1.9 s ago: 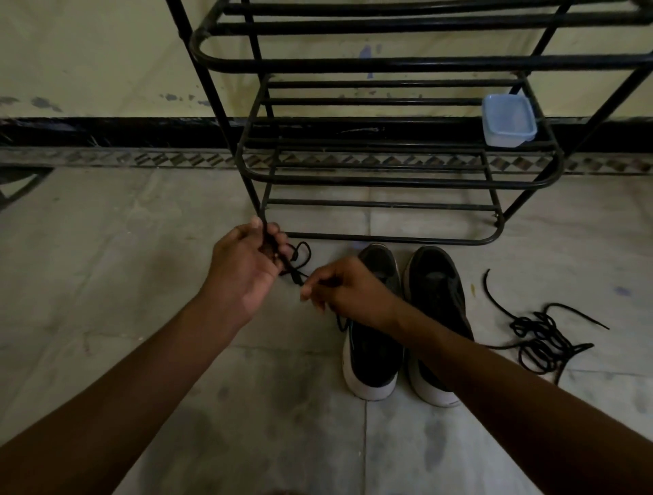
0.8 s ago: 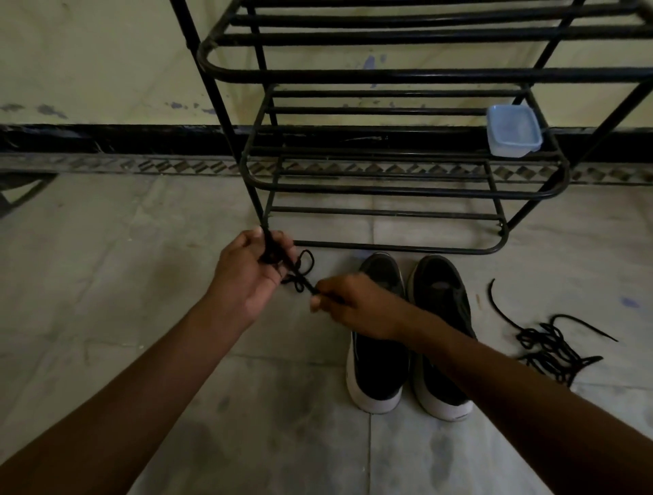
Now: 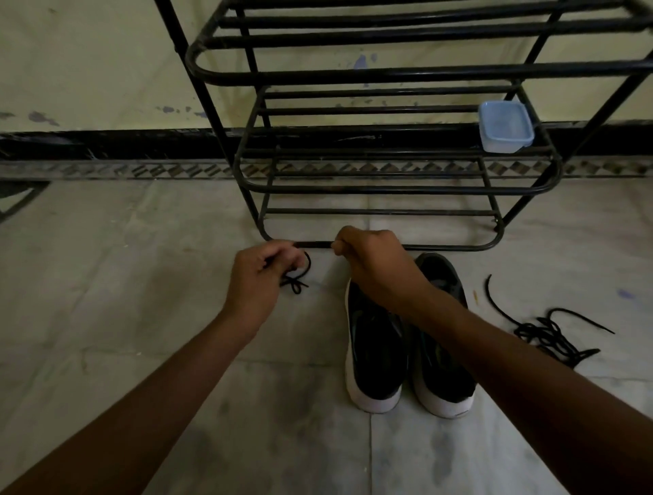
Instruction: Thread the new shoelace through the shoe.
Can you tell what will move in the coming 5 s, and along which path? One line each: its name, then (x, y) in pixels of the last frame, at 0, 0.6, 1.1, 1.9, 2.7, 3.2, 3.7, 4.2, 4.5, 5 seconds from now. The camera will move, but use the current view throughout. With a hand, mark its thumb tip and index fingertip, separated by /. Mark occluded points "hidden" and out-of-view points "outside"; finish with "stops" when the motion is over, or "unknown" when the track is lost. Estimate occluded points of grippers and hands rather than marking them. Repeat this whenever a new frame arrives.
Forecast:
black shoelace: (314, 245) (288, 279) (309, 271) (268, 315) (298, 310) (299, 328) (327, 305) (387, 335) (416, 380) (415, 382)
left hand: (292, 251)/(304, 256) (274, 234)/(287, 236) (260, 248)/(268, 252) (209, 225)/(222, 226) (261, 248)/(268, 243) (280, 253)/(283, 246) (294, 263)/(325, 277) (363, 395)/(361, 415) (376, 301)/(378, 302) (382, 297)/(384, 289)
right hand: (342, 245)/(338, 249) (316, 305)/(304, 301) (356, 269)/(348, 265) (348, 304)/(340, 295) (294, 307)/(286, 315) (290, 298)/(278, 273) (325, 230)/(314, 244) (404, 246)/(403, 248) (408, 276)/(409, 279) (405, 284)/(408, 289)

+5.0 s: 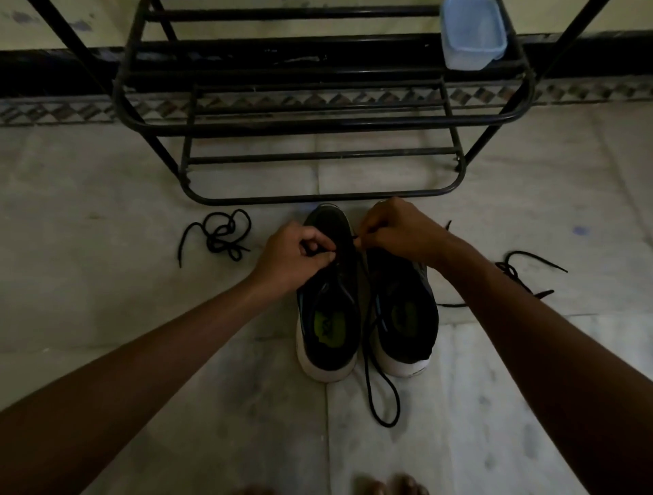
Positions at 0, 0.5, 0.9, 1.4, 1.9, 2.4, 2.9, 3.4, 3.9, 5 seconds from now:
black shoelace: (370, 347) (370, 350) (371, 352) (370, 352) (361, 338) (362, 327) (291, 328) (298, 358) (289, 244) (291, 312)
left hand: (333, 257)/(334, 248) (331, 257)/(333, 247) (340, 257)/(332, 243) (321, 249)/(326, 248) (269, 229)/(270, 234) (264, 207)/(277, 236) (293, 345)/(266, 366) (303, 288)/(295, 297) (265, 208)/(271, 206) (296, 221)/(291, 224)
right hand: (357, 240)/(361, 246) (354, 239)/(356, 244) (347, 240)/(344, 240) (344, 223)/(345, 228) (339, 230)/(334, 232) (340, 235)/(336, 237) (341, 238)/(339, 239) (326, 222)/(326, 226) (377, 178)/(370, 190) (335, 214)/(329, 199)

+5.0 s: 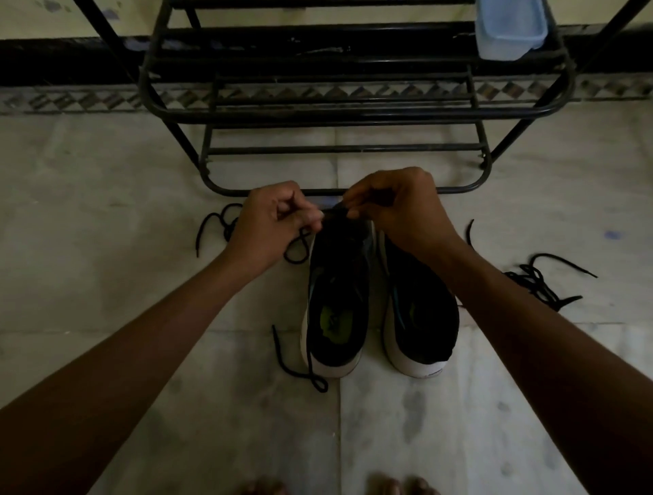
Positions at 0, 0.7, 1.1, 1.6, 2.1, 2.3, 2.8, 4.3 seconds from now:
black shoelace: (308, 306) (308, 320) stops
left hand: (316, 214)/(311, 216) (317, 237)/(322, 231) (321, 236)/(327, 236) (328, 240)/(329, 236) (325, 239)/(325, 240) (303, 259)/(315, 238) (330, 234)/(331, 234) (324, 241)/(332, 238)
right hand: (356, 208)/(351, 192) (344, 251)/(345, 245) (353, 251)/(345, 249) (352, 252)/(345, 250) (351, 253)/(344, 250) (352, 252)/(344, 249) (352, 252)/(345, 248) (342, 252)/(340, 260)

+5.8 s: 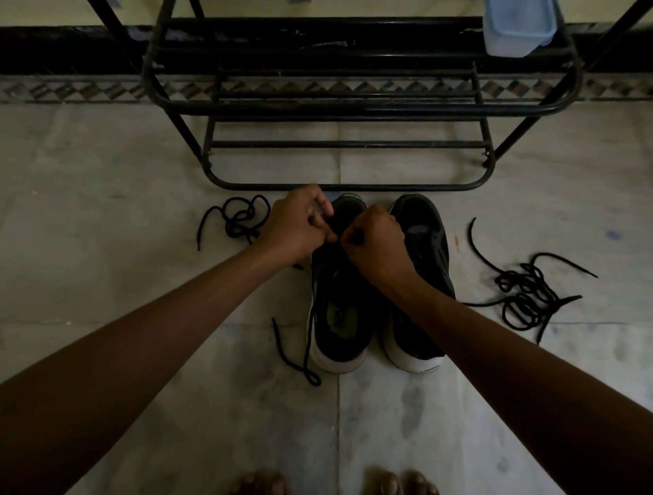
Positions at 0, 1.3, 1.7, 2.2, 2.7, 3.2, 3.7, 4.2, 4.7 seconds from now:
black shoelace: (310, 322) (310, 329) (305, 330) (305, 328) (303, 326) (298, 328) (314, 205) (337, 217) (312, 246)
left hand: (331, 238)/(329, 217) (324, 249)/(332, 235) (324, 253)/(327, 240) (325, 255)/(328, 233) (319, 254)/(331, 213) (332, 253)/(339, 212) (290, 220)/(292, 231) (314, 234)/(319, 225) (324, 253)/(315, 216)
right hand: (343, 244)/(338, 247) (350, 233)/(344, 230) (389, 197)/(385, 197) (375, 227)/(381, 224) (381, 184)/(397, 186) (365, 210)/(361, 212) (407, 180)/(391, 193) (366, 210)/(346, 186) (329, 205)/(319, 204)

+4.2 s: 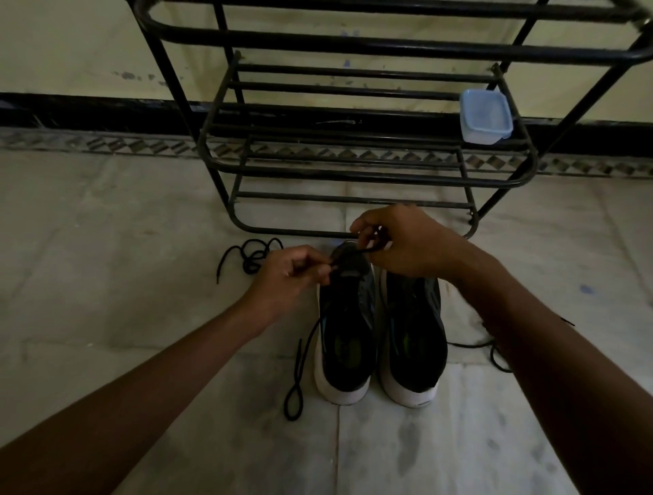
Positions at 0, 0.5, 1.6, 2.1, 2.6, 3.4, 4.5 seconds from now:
black shoelace: (345, 258) (324, 281) (270, 322) (276, 316) (271, 339) (290, 283) (410, 137)
left hand: (324, 272)/(329, 265) (332, 289)/(325, 257) (245, 305)/(245, 304) (248, 295)/(252, 302) (261, 335)/(267, 322) (272, 173)/(279, 170) outside
right hand: (369, 254)/(353, 234) (340, 248)/(332, 246) (285, 350)/(281, 345) (278, 364)/(274, 350) (283, 340)/(288, 342) (352, 159)/(344, 176) outside

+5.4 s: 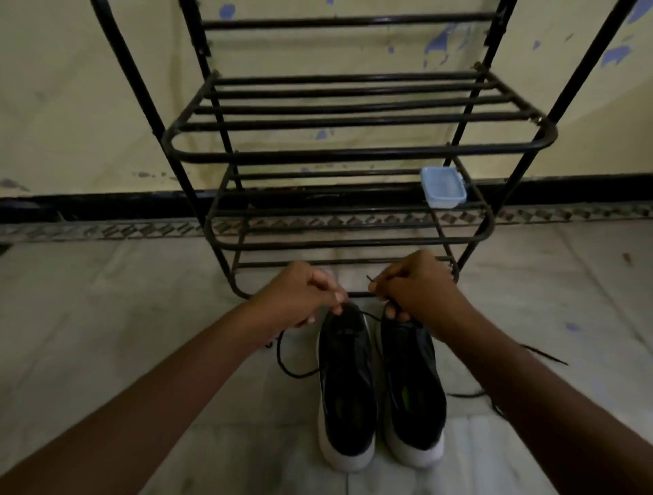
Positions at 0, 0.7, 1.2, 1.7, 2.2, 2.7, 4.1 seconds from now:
black shoelace: (311, 373) (353, 337) (362, 329) (358, 338) (345, 350) (338, 354) (354, 221)
left hand: (336, 296)/(343, 300) (341, 332)/(346, 327) (342, 330)/(345, 330) (338, 345)/(329, 344) (333, 366)/(328, 370) (341, 332)/(339, 347) (348, 110)/(349, 100)
right hand: (377, 285)/(375, 294) (366, 331)/(364, 337) (352, 358)/(350, 359) (351, 364)/(346, 357) (352, 364)/(349, 353) (353, 369)/(347, 359) (386, 119)/(385, 108)

